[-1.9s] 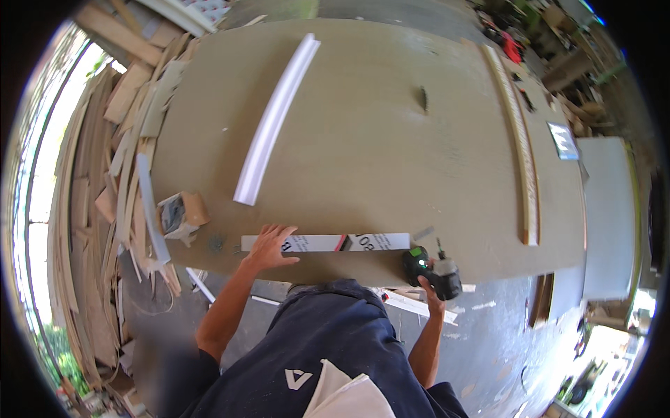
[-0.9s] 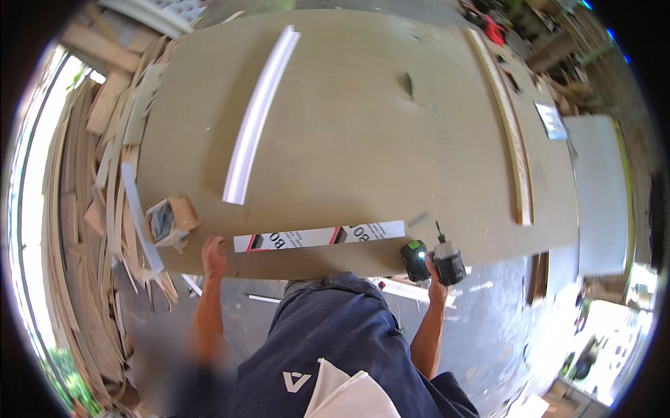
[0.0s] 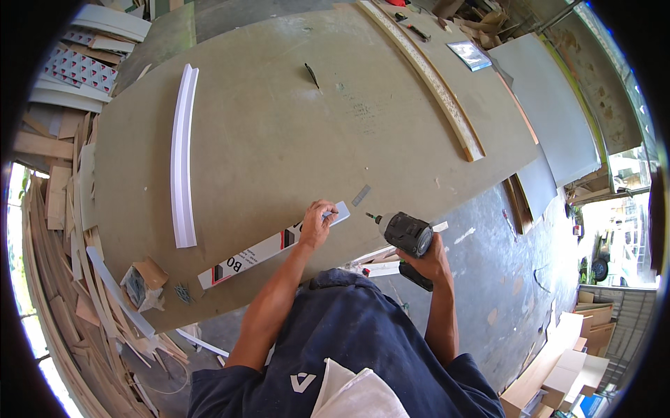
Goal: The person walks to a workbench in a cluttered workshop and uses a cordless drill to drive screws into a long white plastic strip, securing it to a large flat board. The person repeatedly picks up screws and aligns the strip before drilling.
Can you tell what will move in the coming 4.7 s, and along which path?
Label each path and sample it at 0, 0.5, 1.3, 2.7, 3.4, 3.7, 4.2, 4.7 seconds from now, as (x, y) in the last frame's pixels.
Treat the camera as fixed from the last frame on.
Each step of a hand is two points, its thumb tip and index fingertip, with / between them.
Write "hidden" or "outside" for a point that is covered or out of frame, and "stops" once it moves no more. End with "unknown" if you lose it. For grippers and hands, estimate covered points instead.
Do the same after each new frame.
cordless drill: (409, 240) (393, 226) (371, 211) stops
small metal screw: (328, 215) (329, 217) (338, 216) (337, 216) (339, 220) (341, 219) stops
left hand: (335, 215)/(334, 212) (336, 218)/(336, 214) (337, 221)/(336, 215) (339, 222)/(341, 220) (340, 225)/(341, 222) (341, 224)/(344, 221) (343, 225)/(345, 220) (342, 227)/(336, 208)
right hand: (400, 251)/(404, 236) (387, 238)/(394, 227) (373, 226)/(378, 215) (375, 224)/(378, 215) stops

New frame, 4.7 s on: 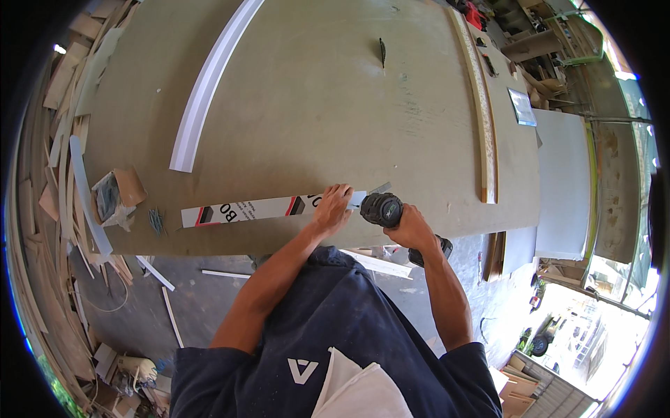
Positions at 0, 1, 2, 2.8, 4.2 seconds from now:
cordless drill: (387, 213) (389, 216) (413, 217) (381, 244) (370, 241)
left hand: (350, 211)/(352, 191) (350, 209)/(354, 194) (349, 212)/(340, 184) (183, 230)/(179, 224) (296, 209)/(300, 204)
right hand: (390, 228)/(393, 218) (389, 229)/(396, 214) (406, 230)/(410, 215) (377, 259)/(389, 243) (365, 258)/(370, 241)

